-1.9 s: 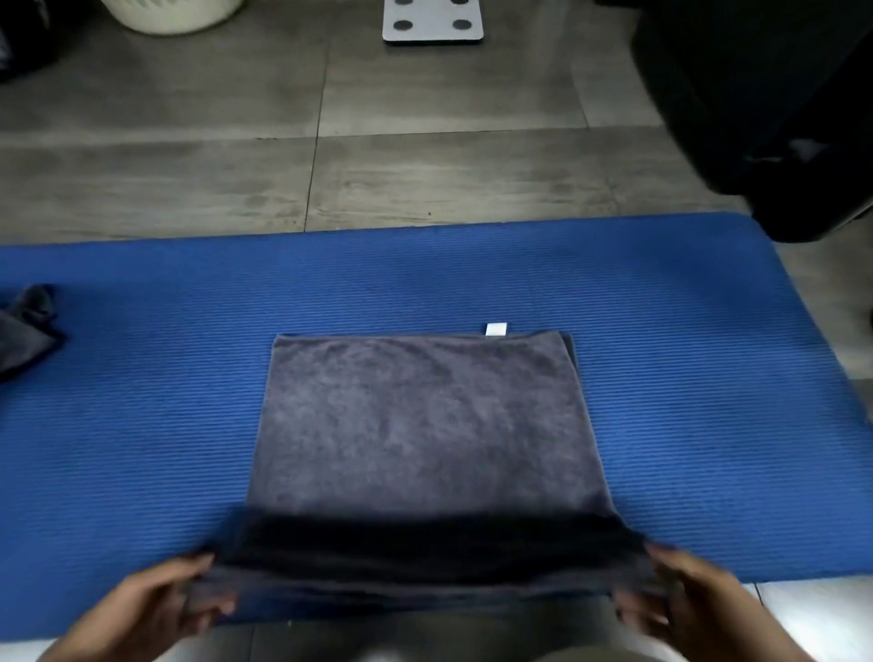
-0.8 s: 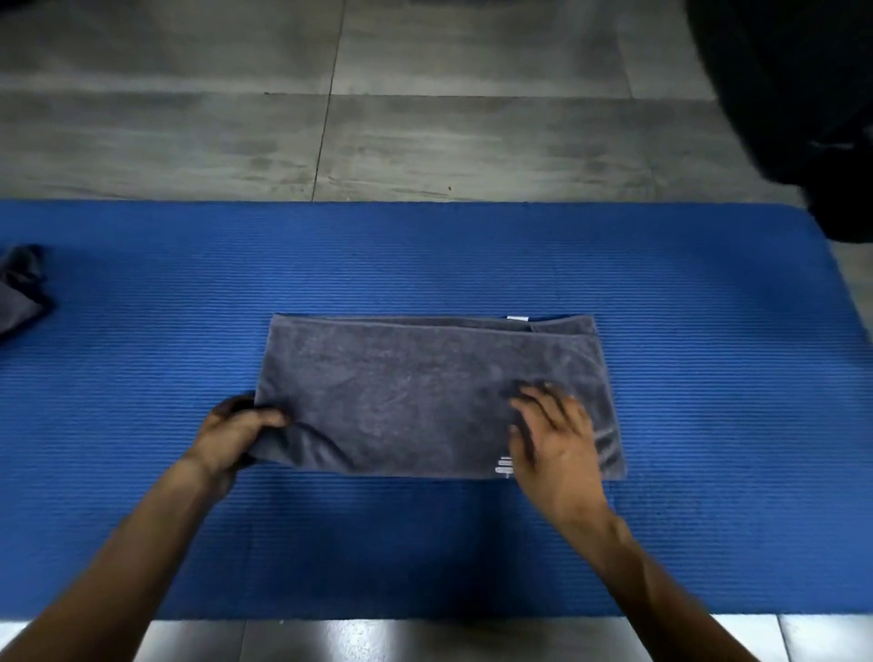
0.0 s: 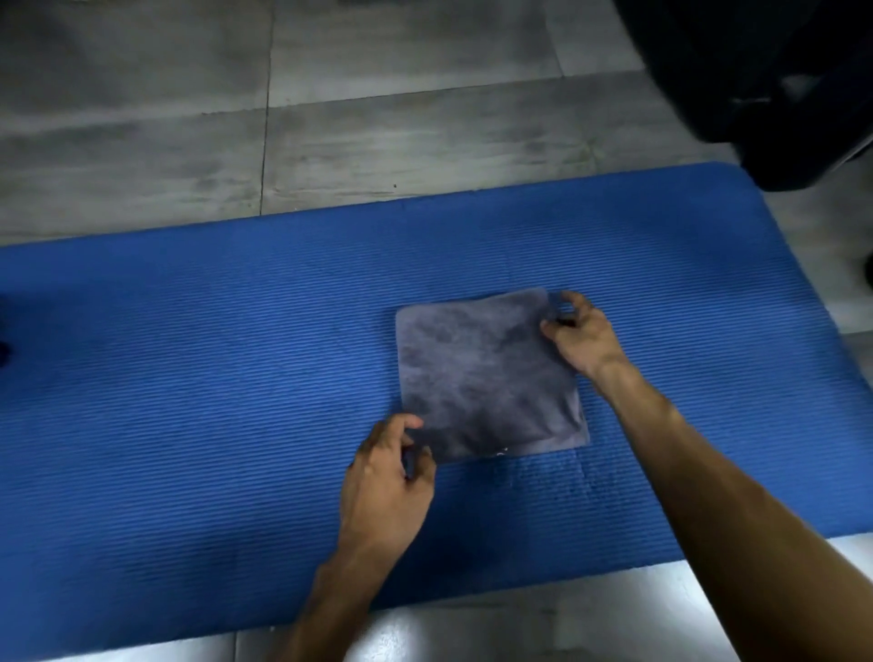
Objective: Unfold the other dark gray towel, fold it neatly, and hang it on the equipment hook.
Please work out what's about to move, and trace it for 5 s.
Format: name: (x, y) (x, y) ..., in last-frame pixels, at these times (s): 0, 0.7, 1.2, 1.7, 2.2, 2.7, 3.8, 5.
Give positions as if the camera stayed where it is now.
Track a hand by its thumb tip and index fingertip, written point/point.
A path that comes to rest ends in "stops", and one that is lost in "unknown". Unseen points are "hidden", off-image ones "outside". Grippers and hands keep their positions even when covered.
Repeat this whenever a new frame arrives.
dark gray towel with white logo: (488, 374) (493, 377) (493, 377) (476, 351) hidden hidden hidden hidden
left hand: (426, 447)/(422, 419) (430, 478)/(443, 439) (434, 389)/(437, 332) (438, 363)/(447, 383) unknown
right hand: (541, 323)/(551, 298) (468, 391)/(472, 352) (520, 344)/(533, 307) (489, 400)/(467, 356) unknown

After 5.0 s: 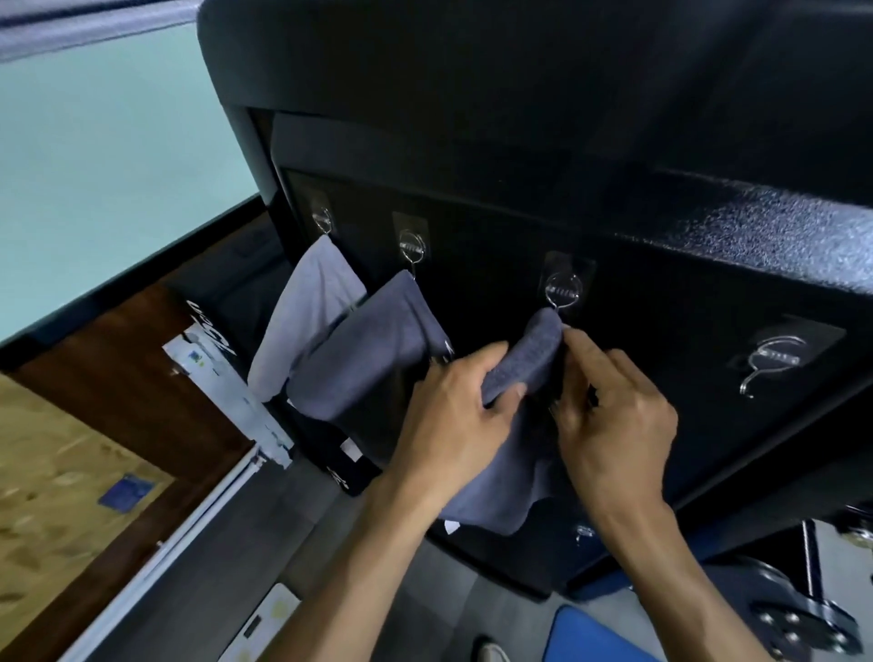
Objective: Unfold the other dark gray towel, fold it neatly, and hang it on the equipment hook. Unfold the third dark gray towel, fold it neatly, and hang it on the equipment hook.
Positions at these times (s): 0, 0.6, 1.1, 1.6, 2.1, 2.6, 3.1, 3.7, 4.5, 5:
left hand: (518, 382)/(510, 369) (442, 513)/(386, 450) outside unknown
right hand: (579, 358)/(567, 324) (588, 540)/(578, 530) outside unknown

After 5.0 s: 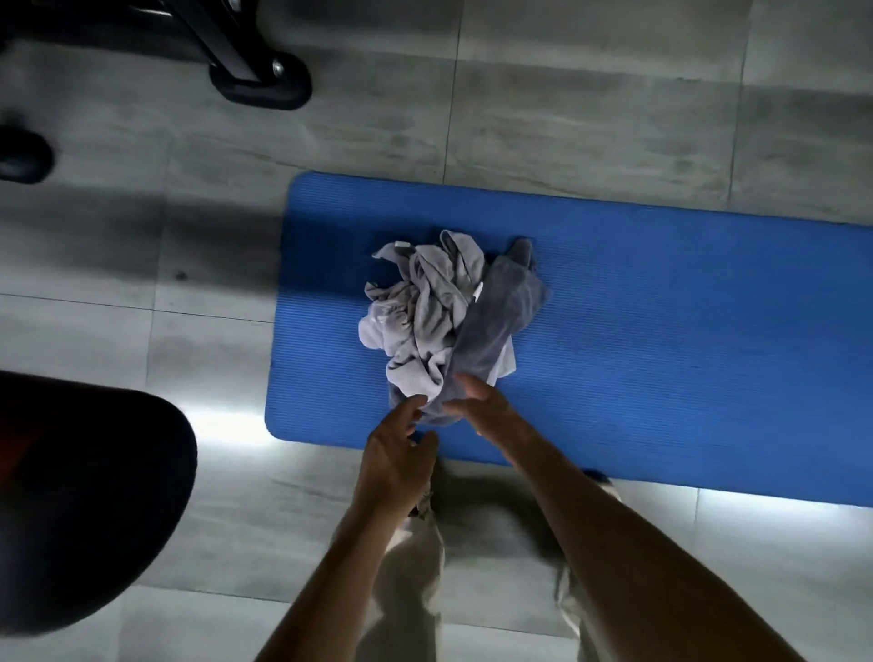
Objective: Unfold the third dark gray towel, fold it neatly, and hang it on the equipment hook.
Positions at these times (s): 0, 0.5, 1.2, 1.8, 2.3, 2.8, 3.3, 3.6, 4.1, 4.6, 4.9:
dark gray towel with white logo: (488, 328) (481, 323) (795, 352) hidden hidden hidden hidden hidden hidden hidden hidden
left hand: (431, 431)/(440, 396) (396, 440)/(397, 411) outside unknown
right hand: (439, 402)/(446, 374) (433, 378)/(431, 358) unknown

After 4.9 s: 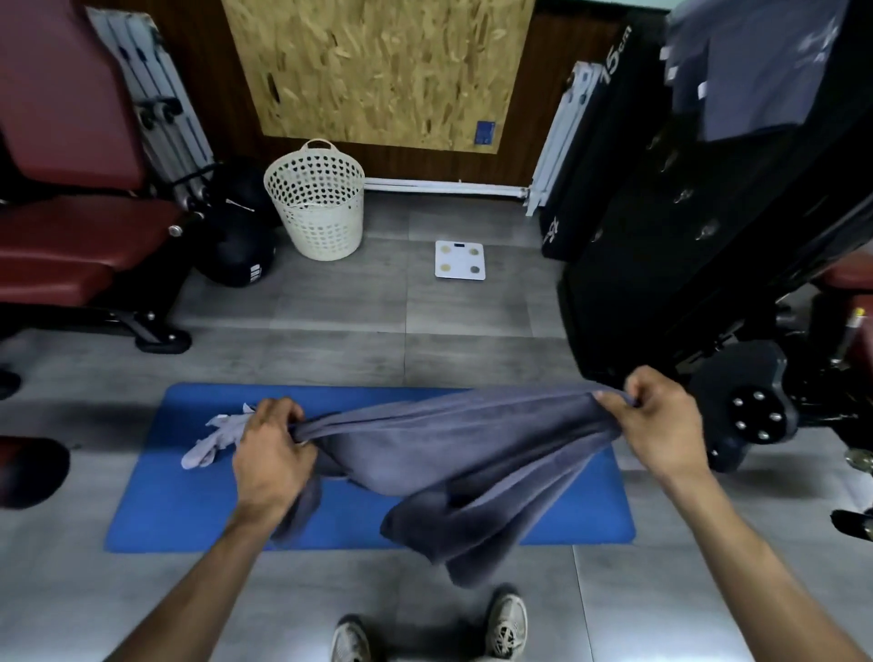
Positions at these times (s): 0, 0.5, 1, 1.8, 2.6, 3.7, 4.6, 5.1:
dark gray towel with white logo: (457, 457) (532, 471) (513, 494) (452, 399) (454, 470) (467, 460) stops
left hand: (297, 442)/(301, 427) (402, 478)/(376, 494) (382, 422)/(384, 420) (371, 432)/(369, 431) (372, 516)/(376, 517) (477, 498)/(476, 494) (478, 499)/(486, 463) (483, 494)/(484, 465)
right hand: (598, 389)/(637, 407) (674, 478)/(701, 482) (643, 430)/(643, 437) (547, 436)/(549, 428) (534, 519)/(535, 516) (590, 518)/(587, 502) (565, 433)/(575, 423) (572, 516)/(582, 510)

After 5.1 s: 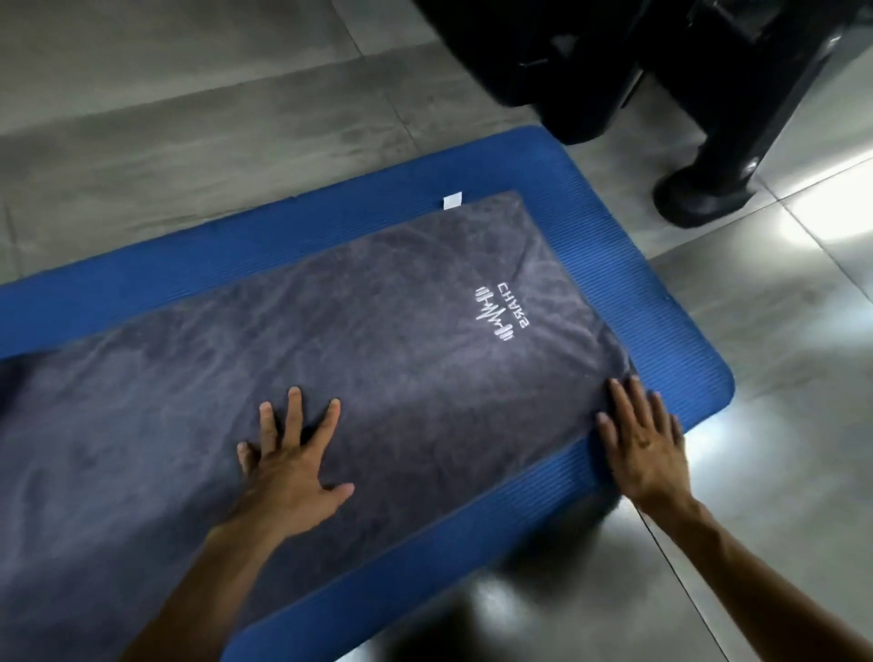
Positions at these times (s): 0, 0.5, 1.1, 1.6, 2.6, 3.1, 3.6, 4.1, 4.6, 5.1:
dark gray towel with white logo: (286, 403) (267, 446) (291, 424) (203, 481) (138, 522) (172, 491) (274, 431) (385, 402) (362, 400) (235, 463)
left hand: (356, 472)/(327, 394) (421, 637)/(417, 579) outside outside outside outside (173, 632)/(174, 589) (472, 516)/(454, 481) (220, 627)/(183, 620) outside
right hand: (604, 414)/(617, 385) (643, 396)/(669, 398) (150, 479)/(136, 475) outside outside outside (81, 387)/(111, 387) (357, 328)/(353, 307) (138, 420)/(178, 422) outside

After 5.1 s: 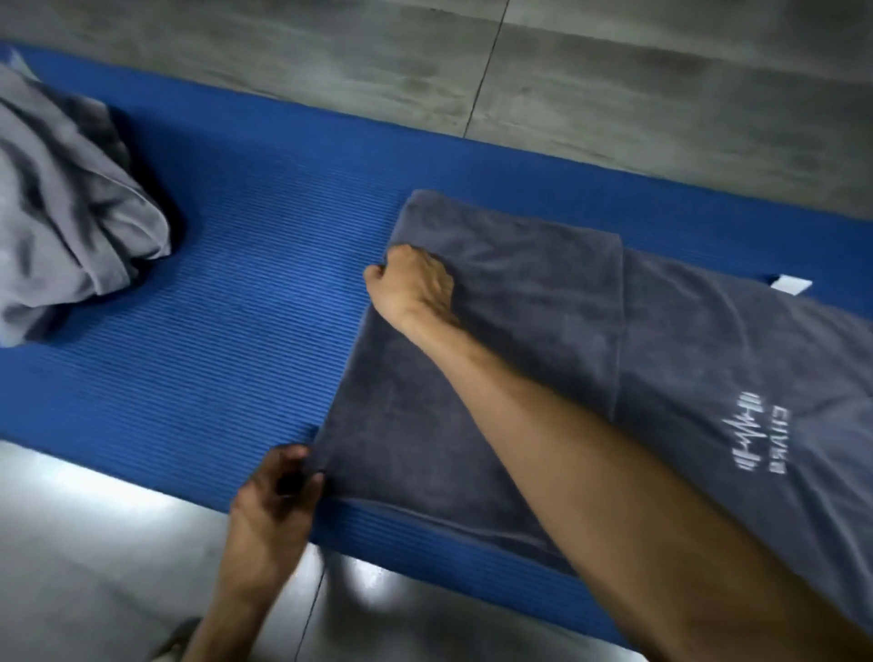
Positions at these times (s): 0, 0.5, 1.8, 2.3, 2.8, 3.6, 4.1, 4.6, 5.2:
dark gray towel with white logo: (587, 396) (495, 391) (576, 419) (566, 412) (570, 415) (573, 420) (591, 495) (573, 388) (578, 398)
left hand: (330, 478)/(314, 460) (323, 448)/(311, 426) outside outside/(812, 644) (358, 504)/(338, 493) (358, 493)/(346, 492) (306, 563)/(292, 558) (393, 273)/(409, 297) (396, 445)/(419, 415)
right hand: (376, 262)/(387, 276) (485, 278)/(489, 262) (779, 322)/(778, 290) (761, 350)/(779, 314) (585, 446)/(599, 406) (743, 617)/(747, 624) outside (833, 373)/(810, 379) (741, 514)/(732, 493)

